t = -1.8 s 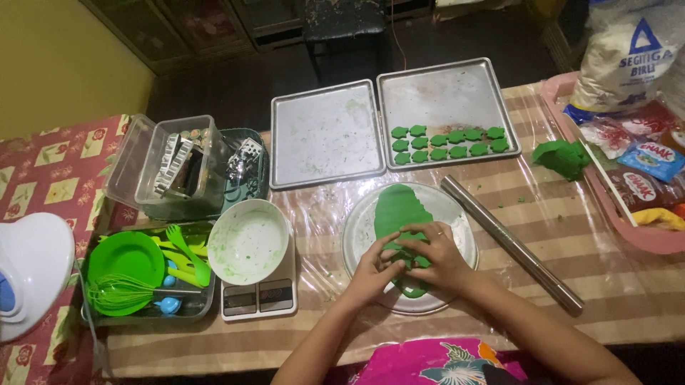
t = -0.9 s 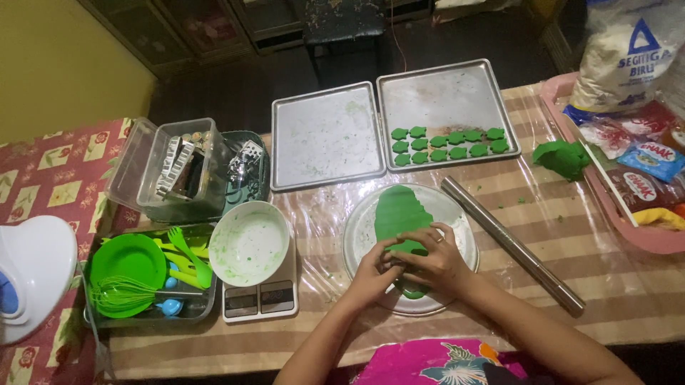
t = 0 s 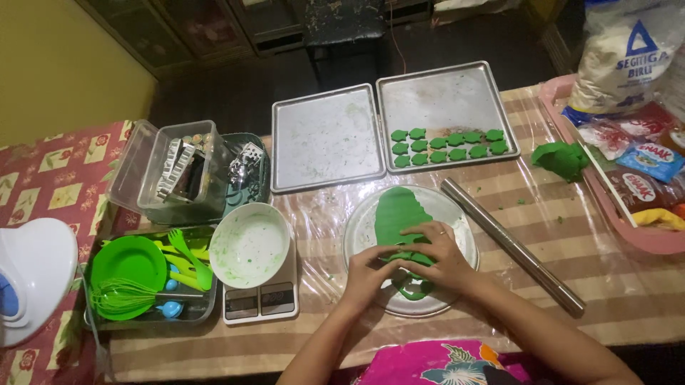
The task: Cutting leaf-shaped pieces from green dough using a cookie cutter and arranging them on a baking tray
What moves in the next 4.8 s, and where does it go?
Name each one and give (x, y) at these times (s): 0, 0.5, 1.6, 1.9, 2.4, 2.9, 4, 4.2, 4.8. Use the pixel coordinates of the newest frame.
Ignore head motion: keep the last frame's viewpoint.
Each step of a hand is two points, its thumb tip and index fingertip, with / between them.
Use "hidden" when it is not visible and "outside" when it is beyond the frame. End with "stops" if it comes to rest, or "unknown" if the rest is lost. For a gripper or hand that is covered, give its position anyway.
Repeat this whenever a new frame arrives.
leaf-shaped green dough piece: hidden (402, 253) (401, 251) (401, 251) (437, 196) (437, 129) (432, 129) stops
left hand: (406, 262)/(399, 246) (394, 254)/(389, 239) (400, 262)/(390, 239) (404, 267)/(391, 249) (389, 250)/(377, 240) (382, 246)/(375, 241) (377, 243)/(374, 240) stops
right hand: (398, 264)/(399, 250) (406, 254)/(407, 252) (401, 264)/(405, 251) (405, 260)/(404, 253) (443, 201)/(443, 192) (442, 125)/(444, 118) (437, 133)/(437, 124) (438, 133)/(439, 124) (433, 134)/(437, 123)

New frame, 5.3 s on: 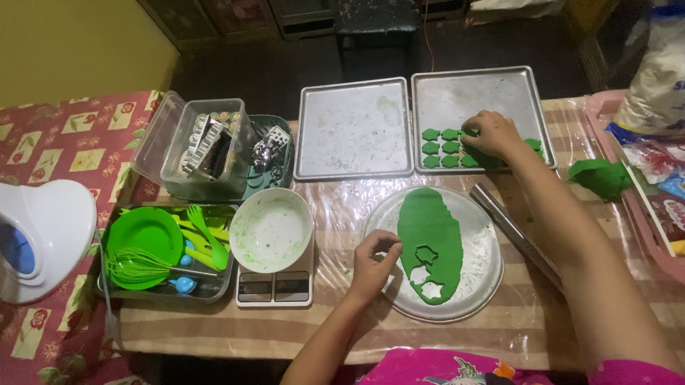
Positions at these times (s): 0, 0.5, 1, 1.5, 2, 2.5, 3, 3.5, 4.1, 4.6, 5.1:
leaf-shaped metal cookie cutter: (426, 255) (426, 255) (426, 255) (466, 232) (470, 228) (473, 226) (452, 250) (442, 268) stops
left hand: (401, 243)/(399, 240) (400, 243)/(398, 239) (406, 248)/(408, 243) (433, 277)/(438, 262) (440, 296)/(446, 260) (449, 322)/(457, 291) (421, 266)/(417, 264) (419, 262)/(419, 260) (425, 269)/(426, 263) (428, 267)/(428, 259) (433, 269)/(431, 259)
right hand: (461, 137)/(463, 128) (467, 132)/(468, 121) (434, 263)/(437, 237) (464, 246)/(469, 230) (470, 240)/(476, 226) (473, 235)/(477, 224) (458, 260)/(457, 246) (451, 280)/(448, 262) (445, 277)/(443, 259) (447, 276)/(445, 250) (446, 271)/(447, 259)

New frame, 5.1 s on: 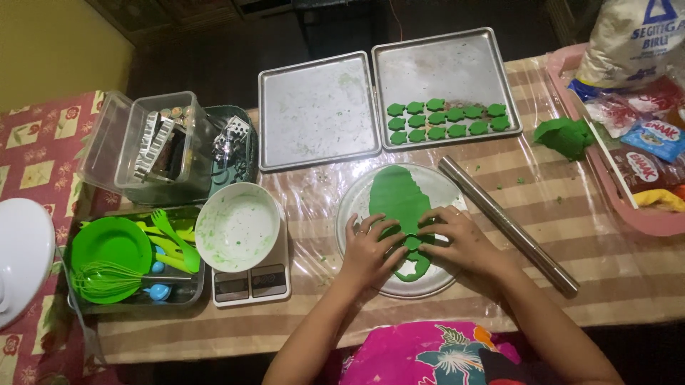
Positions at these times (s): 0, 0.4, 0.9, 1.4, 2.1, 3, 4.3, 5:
leaf-shaped metal cookie cutter: (412, 243) (412, 243) (413, 243) (413, 243) (410, 243) (410, 244) (422, 243) (433, 230)
left hand: (406, 247)/(403, 237) (406, 247)/(404, 238) (406, 246)/(403, 240) (406, 248)/(404, 242) (404, 246)/(401, 246) (404, 246)/(400, 247) (416, 259)/(417, 250) (421, 270)/(426, 249)
right hand: (418, 248)/(418, 236) (418, 250)/(418, 238) (419, 248)/(421, 242) (418, 247)/(419, 241) (410, 246)/(413, 238) (409, 249)/(412, 240) (423, 247)/(429, 240) (426, 234)/(429, 223)

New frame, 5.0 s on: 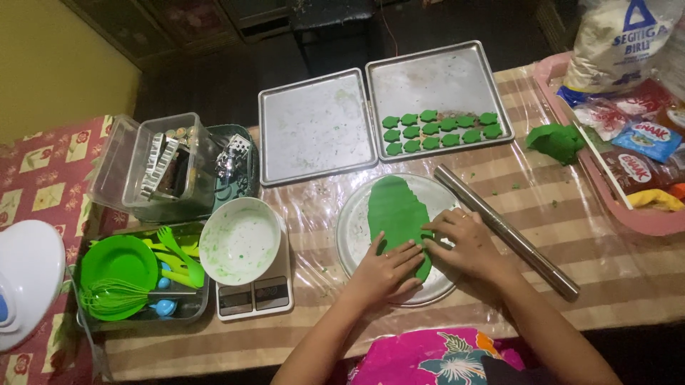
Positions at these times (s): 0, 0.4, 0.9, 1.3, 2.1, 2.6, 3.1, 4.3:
leaf-shaped metal cookie cutter: (429, 237) (438, 227) (436, 227) (422, 248) (414, 249) (412, 250) (407, 251) (406, 251)
left hand: (419, 278)/(423, 257) (423, 276)/(426, 257) (418, 272)/(418, 250) (414, 265)/(411, 252) (408, 261)/(405, 262) (410, 262)/(407, 262) (394, 252)/(391, 246) (395, 253)/(394, 248)
right hand: (422, 242)/(425, 231) (430, 230)/(427, 219) (427, 229)/(425, 220) (417, 254)/(421, 243) (417, 257)/(422, 247) (415, 254)/(423, 246) (414, 255)/(416, 243) (410, 253)/(412, 248)

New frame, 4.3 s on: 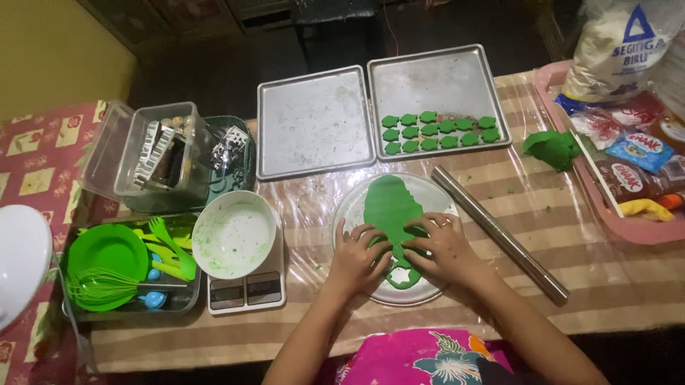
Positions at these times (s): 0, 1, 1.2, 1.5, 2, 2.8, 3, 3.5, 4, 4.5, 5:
left hand: (390, 252)/(389, 246) (394, 259)/(393, 241) (395, 258)/(393, 238) (395, 259)/(393, 240) (394, 260)/(388, 230) stops

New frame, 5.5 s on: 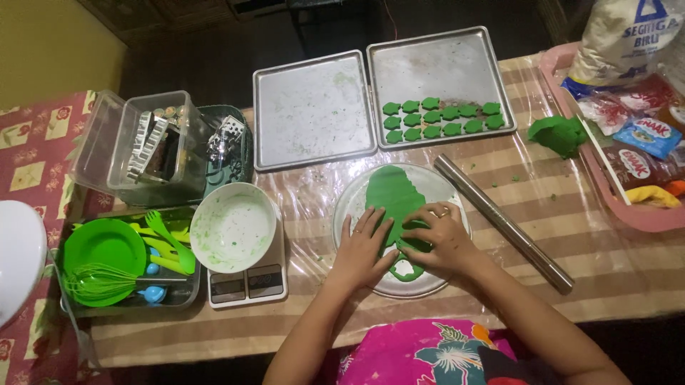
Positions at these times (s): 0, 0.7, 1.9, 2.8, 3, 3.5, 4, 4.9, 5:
left hand: (398, 252)/(393, 221) (398, 253)/(392, 222) (403, 251)/(402, 233) stops
right hand: (402, 251)/(401, 238) (401, 251)/(405, 234) (410, 256)/(410, 233) (414, 254)/(411, 235) (414, 255)/(412, 232) (415, 255)/(410, 229) (411, 258)/(410, 237) (414, 250)/(411, 228) (415, 251)/(412, 230)

